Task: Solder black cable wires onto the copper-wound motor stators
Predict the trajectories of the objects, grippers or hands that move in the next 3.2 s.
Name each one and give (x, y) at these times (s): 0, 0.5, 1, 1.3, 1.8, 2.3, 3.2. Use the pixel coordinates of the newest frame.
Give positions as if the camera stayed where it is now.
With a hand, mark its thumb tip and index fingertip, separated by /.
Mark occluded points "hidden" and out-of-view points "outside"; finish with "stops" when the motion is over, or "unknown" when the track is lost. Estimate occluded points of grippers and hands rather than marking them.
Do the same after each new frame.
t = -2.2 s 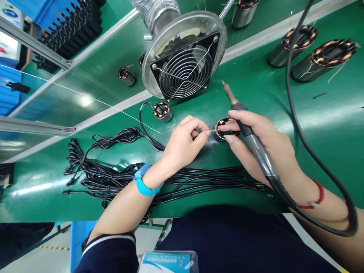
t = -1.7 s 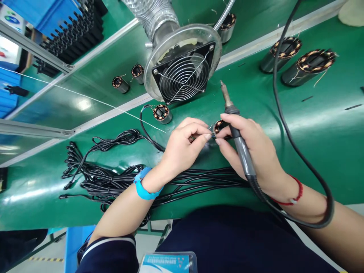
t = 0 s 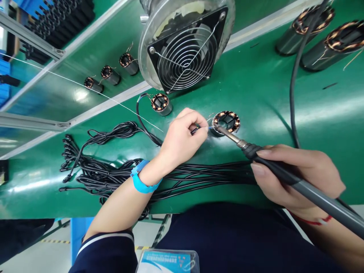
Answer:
soldering iron: (296, 182) (290, 181) (290, 180) (285, 161) (247, 130) (240, 129) (244, 138)
copper-wound stator: (225, 124) (225, 124) (225, 124) (225, 124) (225, 123) (221, 124) (221, 133)
thin solder wire: (122, 105) (125, 107) (126, 107) (124, 107) (116, 103) (114, 101) (115, 112)
left hand: (200, 128)/(205, 132) (200, 129)/(205, 132) (201, 127)/(205, 131) (202, 128)/(206, 131) (202, 127)/(207, 129) (203, 129)/(199, 133) (215, 131)/(211, 144)
right hand: (247, 160)/(250, 156) (244, 162)/(248, 161) (245, 160)/(246, 157) (245, 149)/(244, 129) (221, 127)/(218, 100) (220, 130)/(214, 105) (221, 128)/(215, 115)

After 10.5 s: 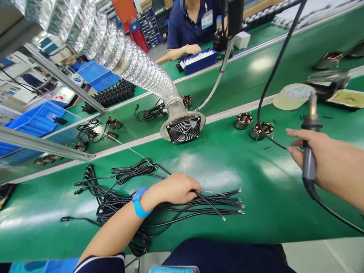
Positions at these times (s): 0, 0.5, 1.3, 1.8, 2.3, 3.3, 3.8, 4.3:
soldering iron: (310, 148) (349, 143) (243, 173) (283, 145) (253, 159) (231, 175) (231, 174) (226, 171)
left hand: (193, 194)/(196, 197) (204, 177)/(203, 185) (201, 161)/(204, 156) (201, 164)/(202, 166) (201, 163)/(202, 166) (200, 165)/(202, 169) stops
right hand: (292, 153)/(287, 138) (304, 149)/(300, 137) (236, 166)/(226, 160) (274, 148)/(272, 150) (245, 161)/(239, 155) (223, 171)/(220, 162) (223, 170)/(219, 168) (221, 171)/(215, 166)

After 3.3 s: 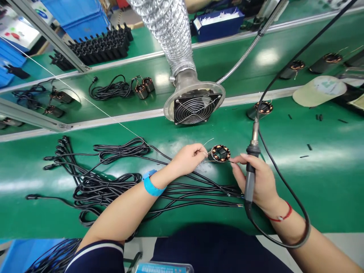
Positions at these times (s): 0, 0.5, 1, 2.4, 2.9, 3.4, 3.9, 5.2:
soldering iron: (251, 171) (250, 170) (244, 164) (252, 168) outside outside outside outside
copper-wound stator: (220, 155) (220, 155) (220, 155) (224, 152) (223, 149) (224, 149) (227, 146) (222, 148)
copper-wound stator: hidden hidden hidden (334, 53) (334, 53) (334, 53) (334, 53) (257, 73)
left hand: (205, 154)/(206, 158) (205, 154)/(206, 158) (205, 154)/(206, 158) (228, 158)/(223, 157) (231, 156)/(229, 154) (236, 154)/(236, 152) (236, 155)/(241, 149) (232, 156)/(236, 149)
right hand: (232, 163)/(235, 153) (232, 163)/(231, 160) (229, 163)/(225, 157) (256, 160)/(256, 146) outside unknown

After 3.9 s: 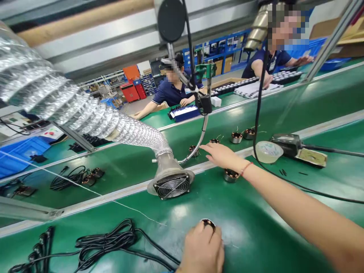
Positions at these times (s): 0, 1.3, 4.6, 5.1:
soldering iron: (318, 149) (318, 149) hidden (217, 242)
copper-wound stator: (208, 226) (206, 226) (207, 233) (203, 235)
copper-wound stator: (237, 137) (218, 147) (236, 187) (236, 187)
left hand: (218, 237)/(221, 227) (218, 237)/(217, 228) (181, 238)/(183, 237) (191, 228)/(190, 234)
right hand: (206, 156)/(202, 152) (220, 151)/(219, 146) unknown

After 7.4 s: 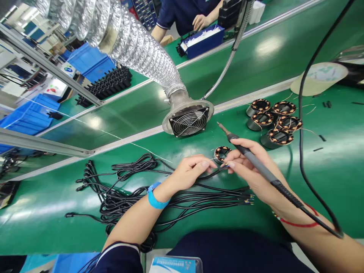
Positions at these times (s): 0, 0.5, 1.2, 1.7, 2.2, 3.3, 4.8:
soldering iron: (255, 161) (246, 165) (265, 179) (263, 180) (261, 177) (234, 161) (270, 194)
thin solder wire: (136, 145) (136, 145) (143, 148) (147, 149) (147, 150) (141, 150) (148, 154)
left hand: (212, 161)/(217, 171) (224, 171)/(219, 183) (207, 154)/(205, 156) (207, 154)/(206, 155) (208, 153)/(205, 156) (209, 154)/(206, 156) (211, 160)/(209, 163)
right hand: (227, 160)/(230, 143) (221, 167)/(223, 149) (241, 169)/(243, 164) (239, 171)/(240, 168) (240, 171)/(242, 166) (218, 157)/(216, 139) (245, 181)/(244, 178)

